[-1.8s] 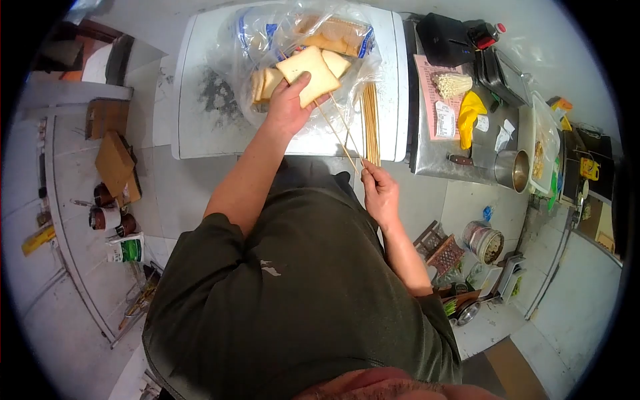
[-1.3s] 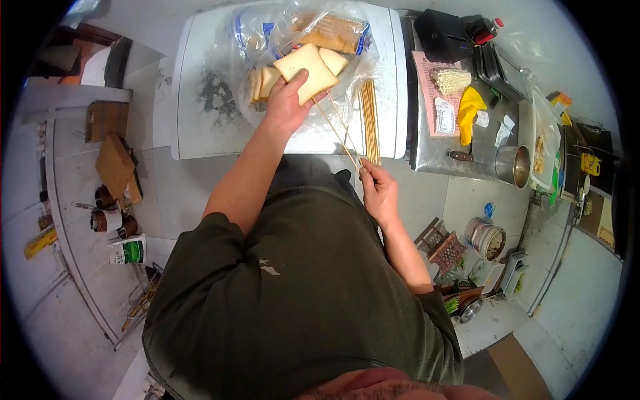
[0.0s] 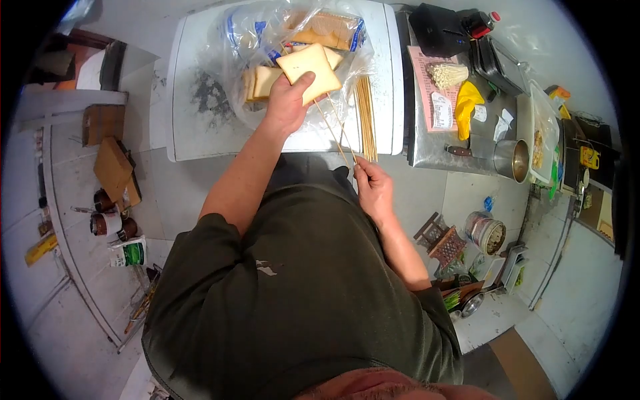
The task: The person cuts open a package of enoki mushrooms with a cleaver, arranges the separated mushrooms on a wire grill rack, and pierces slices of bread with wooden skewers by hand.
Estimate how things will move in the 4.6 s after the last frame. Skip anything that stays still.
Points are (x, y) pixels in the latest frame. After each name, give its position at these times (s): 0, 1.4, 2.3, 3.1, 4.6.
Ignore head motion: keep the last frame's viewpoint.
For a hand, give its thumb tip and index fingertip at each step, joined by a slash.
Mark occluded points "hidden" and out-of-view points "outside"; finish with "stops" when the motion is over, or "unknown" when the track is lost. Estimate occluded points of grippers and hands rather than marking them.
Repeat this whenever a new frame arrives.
white bread slice: (309, 72) (345, 109) (333, 88) (451, 107) (441, 107)
pair of wooden skewers: (336, 130) (358, 138) (347, 127) (438, 124) (424, 140)
left hand: (312, 74)/(313, 62) (339, 92)/(343, 86) (295, 72)/(291, 67) (284, 91)/(277, 73) (281, 81)/(290, 75)
right hand: (358, 168)/(356, 159) (361, 150)/(360, 142) (355, 138)/(353, 134) (433, 132)/(436, 130) (384, 131)/(380, 131)

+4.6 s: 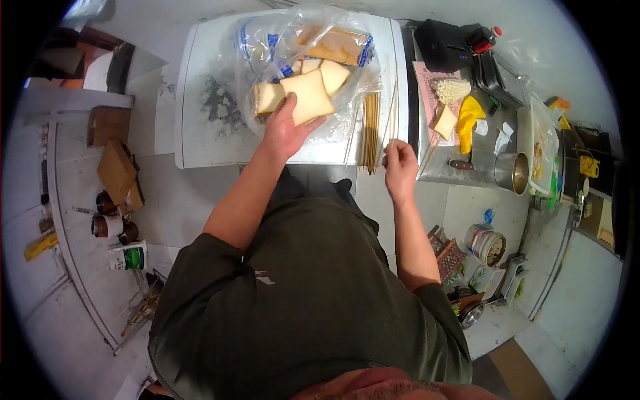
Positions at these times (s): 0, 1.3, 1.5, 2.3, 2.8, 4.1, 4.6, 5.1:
white bread slice: (307, 96) (313, 74) (318, 76) (337, 98) (356, 114) (310, 83) (314, 85) (327, 93)
pair of wooden skewers: (391, 115) (343, 138) (344, 137) (352, 128) (362, 122) (342, 143) (343, 143) (348, 146)
single wooden skewer: (396, 112) (388, 123) stops
left hand: (293, 95)/(301, 89) (304, 77)/(311, 70) (310, 80)/(316, 73) (320, 86)/(331, 84) (340, 100)/(349, 99) (305, 75)/(305, 67) (313, 79)/(312, 69) (328, 88)/(326, 76)
right hand: (390, 146)/(386, 146) (359, 181)/(358, 184) (358, 181)/(356, 184) (359, 173)/(357, 177) (363, 169)/(361, 173) (363, 187)/(363, 180) (363, 187)/(362, 179) (361, 182)/(361, 175)

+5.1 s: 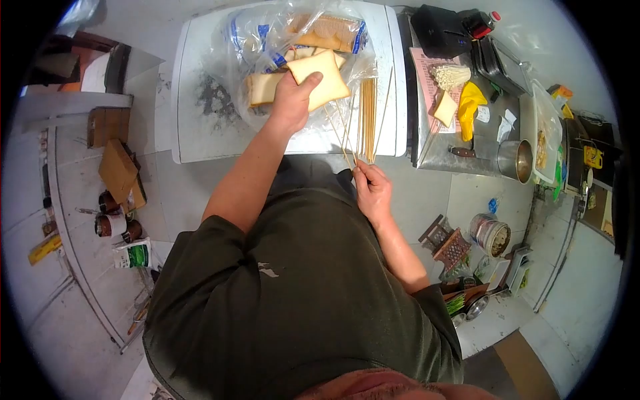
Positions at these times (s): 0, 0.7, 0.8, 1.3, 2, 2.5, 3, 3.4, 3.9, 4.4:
white bread slice: (319, 80) (333, 91) (337, 94) (347, 110) (449, 107) stops
white bread slice: hidden hidden hidden hidden (283, 88) (283, 88) (278, 90) (276, 89) (305, 70) (304, 60)
pair of wooden skewers: (342, 133) (349, 138) (352, 139) (356, 148) (438, 129) (434, 141) stops
pair of wooden skewers: hidden hidden hidden hidden hidden hidden (377, 100) (380, 99) (361, 125) (342, 121)
left hand: (320, 75)/(317, 63) (319, 69)/(324, 68) (324, 71)/(329, 71) (333, 87)/(336, 87) (287, 99)/(283, 75) (283, 102)/(280, 74) (279, 81)/(272, 75) (280, 71)/(273, 64) (291, 70)/(299, 64) (291, 60)/(297, 55)
right hand: (358, 170)/(358, 163) (361, 163)/(360, 155) (363, 161)/(362, 154) (360, 163)/(363, 152) (436, 140)/(445, 139) (376, 125)/(387, 128) (377, 119)/(382, 124) (381, 119)/(385, 121) (361, 151)/(359, 151) (358, 162)/(359, 162)

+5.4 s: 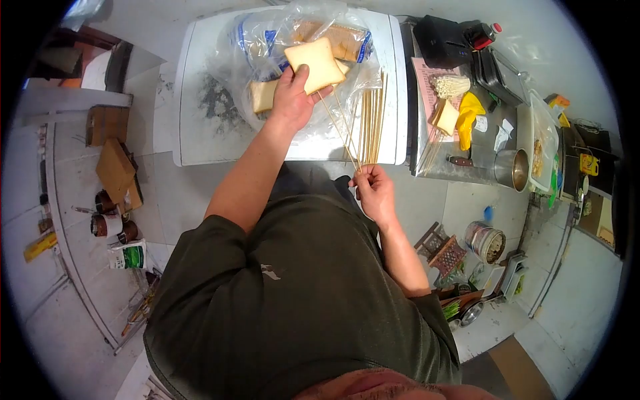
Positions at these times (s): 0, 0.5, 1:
white bread slice: (315, 65) (325, 70) (334, 83)
left hand: (304, 65)/(310, 60) (317, 73)/(324, 67) (312, 69)/(325, 66)

